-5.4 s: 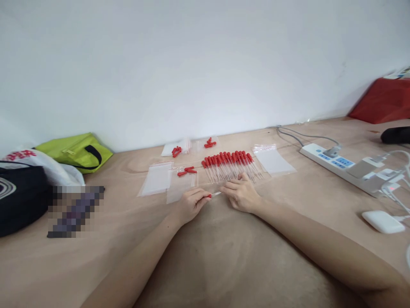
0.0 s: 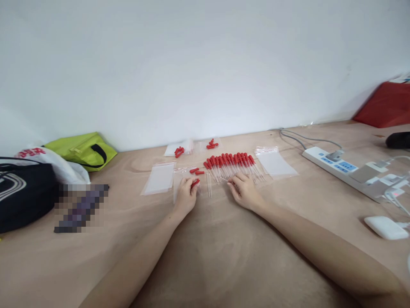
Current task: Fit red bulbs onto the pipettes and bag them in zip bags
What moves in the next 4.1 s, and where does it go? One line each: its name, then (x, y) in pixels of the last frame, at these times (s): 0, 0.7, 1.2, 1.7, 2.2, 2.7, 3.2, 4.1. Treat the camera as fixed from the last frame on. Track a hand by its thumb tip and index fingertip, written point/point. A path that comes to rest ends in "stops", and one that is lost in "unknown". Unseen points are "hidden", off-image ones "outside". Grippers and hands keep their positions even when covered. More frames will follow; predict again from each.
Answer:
red rubber bulb: (195, 182) (207, 190) (209, 189) (208, 194) (209, 195) (209, 194) (206, 166) (204, 166)
clear glass pipette: (227, 183) (219, 190) (220, 189) (220, 193) (221, 195) (221, 195) (213, 176) hidden
left hand: (196, 185)/(199, 179) (209, 191)/(212, 189) (209, 190)/(213, 189) (211, 193)/(211, 196) (214, 195)/(212, 197) (213, 195)/(212, 195) (196, 184)/(195, 178) (197, 174)/(198, 172)
right hand: (230, 184)/(228, 186) (223, 191)/(220, 191) (224, 191)/(221, 191) (223, 192)/(218, 193) (223, 194)/(221, 197) (219, 194)/(218, 196) (215, 174)/(214, 173) (207, 182)/(210, 182)

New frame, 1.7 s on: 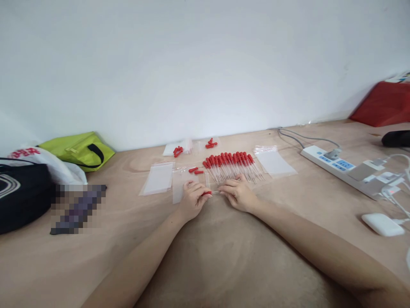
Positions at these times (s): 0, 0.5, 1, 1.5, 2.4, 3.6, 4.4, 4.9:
red rubber bulb: (208, 193) (208, 194) (208, 193) (205, 165) (203, 165) hidden hidden hidden
clear glass pipette: (220, 192) (221, 194) (220, 195) (213, 175) hidden hidden hidden hidden
red rubber bulb: (193, 170) (193, 170) (193, 170) (193, 170) (194, 171) (201, 185) (206, 191) (209, 194)
left hand: (211, 193)/(211, 196) (213, 194)/(212, 196) (213, 194)/(212, 195) (195, 184)/(194, 177) (196, 174)/(197, 171) (202, 187)/(206, 185) (209, 193)/(209, 192) (211, 195)/(212, 194)
right hand: (223, 191)/(218, 193) (223, 194)/(220, 196) (219, 194)/(218, 195) (215, 173)/(213, 173) (206, 181)/(209, 182) (231, 183)/(228, 185) (229, 189)/(219, 188) (228, 190)/(219, 190)

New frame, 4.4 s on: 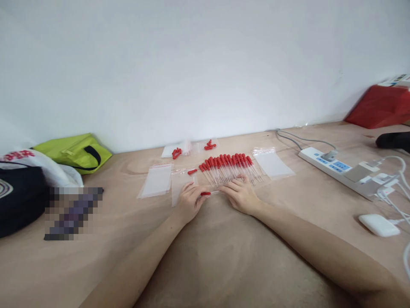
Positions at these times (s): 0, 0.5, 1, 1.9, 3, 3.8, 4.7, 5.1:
red rubber bulb: (206, 193) (209, 196) (209, 199) (205, 196) (202, 168) stops
clear glass pipette: (220, 192) (220, 194) (220, 193) (219, 194) (210, 178) hidden hidden hidden
red rubber bulb: (192, 172) (192, 172) (192, 172) (192, 172) (192, 172) (192, 172) (206, 183) (210, 190)
clear glass pipette: hidden hidden hidden hidden hidden (205, 185) (221, 183) (221, 190)
left hand: (208, 195)/(208, 194) (211, 197)/(212, 197) (213, 198)/(211, 198) (209, 196)/(209, 197) (197, 186)/(190, 184) (204, 187)/(200, 188) (205, 184)/(207, 182) (209, 192)/(212, 191)
right hand: (228, 192)/(218, 190) (227, 192)/(219, 193) (225, 193)/(219, 192) (225, 192)/(222, 194) (216, 178)/(217, 182) unknown

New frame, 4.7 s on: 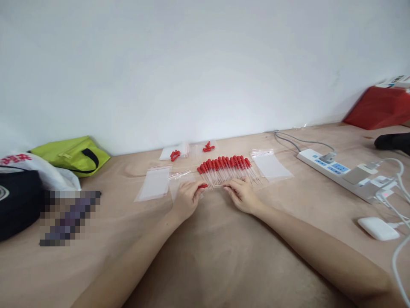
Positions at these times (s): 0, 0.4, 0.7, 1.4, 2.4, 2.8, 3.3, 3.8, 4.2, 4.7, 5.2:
red rubber bulb: (203, 187) (207, 194) (206, 197) (206, 201) (207, 202) (204, 199) (229, 163) (227, 161) hidden hidden hidden
clear glass pipette: (218, 187) (219, 193) (219, 197) (219, 200) (218, 200) (217, 200) (232, 174) (228, 174) hidden hidden hidden
clear zip bag: (183, 186) (183, 186) (183, 186) (183, 186) (183, 186) (183, 186) (184, 187) (183, 188) (182, 204) (206, 221) (209, 217)
left hand: (203, 188)/(205, 185) (206, 196)/(210, 195) (209, 198)/(210, 198) (210, 201)/(210, 203) (211, 199)/(213, 200) (206, 198)/(207, 199) (198, 194)/(192, 183) (198, 200)/(191, 188) (188, 226)/(193, 211) (198, 246)/(205, 243) (219, 230)/(210, 202)
right hand: (227, 188)/(222, 189) (223, 195)/(218, 195) (222, 196)/(216, 196) (222, 198)/(218, 201) (217, 199)/(213, 201) (214, 199)/(213, 199) (228, 167)/(228, 164) (226, 169)/(228, 169) (233, 199)/(230, 200) (221, 208)/(223, 205) (224, 209)/(224, 206)

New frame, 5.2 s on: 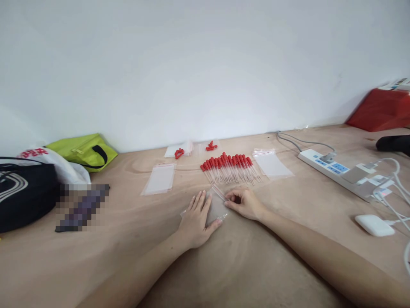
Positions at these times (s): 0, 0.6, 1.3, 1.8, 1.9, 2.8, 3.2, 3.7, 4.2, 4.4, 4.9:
clear zip bag: (211, 210) (214, 207) (213, 203) stops
pipette with red bulb: hidden hidden hidden hidden hidden (240, 181) (229, 186) (216, 198) (213, 200) stops
left hand: (221, 223)/(212, 197) (213, 220)/(217, 194) (201, 211)/(207, 197) (200, 212)/(206, 198) (200, 211)/(205, 198) (201, 211)/(205, 196) (200, 211)/(201, 201) (197, 214)/(201, 196) (198, 214)/(204, 199) (198, 214)/(204, 200) (197, 215)/(204, 202)
right hand: (225, 203)/(226, 201) (231, 223)/(224, 216) (235, 220)/(224, 209) (230, 161)/(232, 165) (228, 156)/(230, 156) (251, 166)/(252, 169) (241, 177)/(244, 179) (228, 194)/(229, 190) (228, 196)/(231, 192) (232, 189)/(230, 187) (223, 157)/(222, 156)

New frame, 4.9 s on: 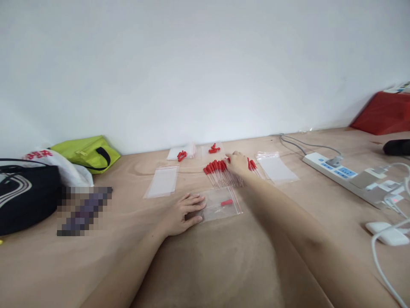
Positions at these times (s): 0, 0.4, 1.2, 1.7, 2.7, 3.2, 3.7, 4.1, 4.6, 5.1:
pipette with red bulb: hidden (237, 168) (243, 186) (219, 199) (216, 202) stops
pipette with red bulb: hidden hidden hidden hidden hidden hidden (245, 180) (240, 183) (219, 197) (216, 198)
right hand: (226, 160)/(226, 159) (238, 152)/(239, 153) (253, 172)/(253, 177) (232, 195)/(233, 193) (232, 175)/(232, 174) (228, 168)/(225, 162) (249, 170)/(256, 157) (242, 178)/(242, 173) (228, 192)/(231, 192) (229, 195)/(228, 198)

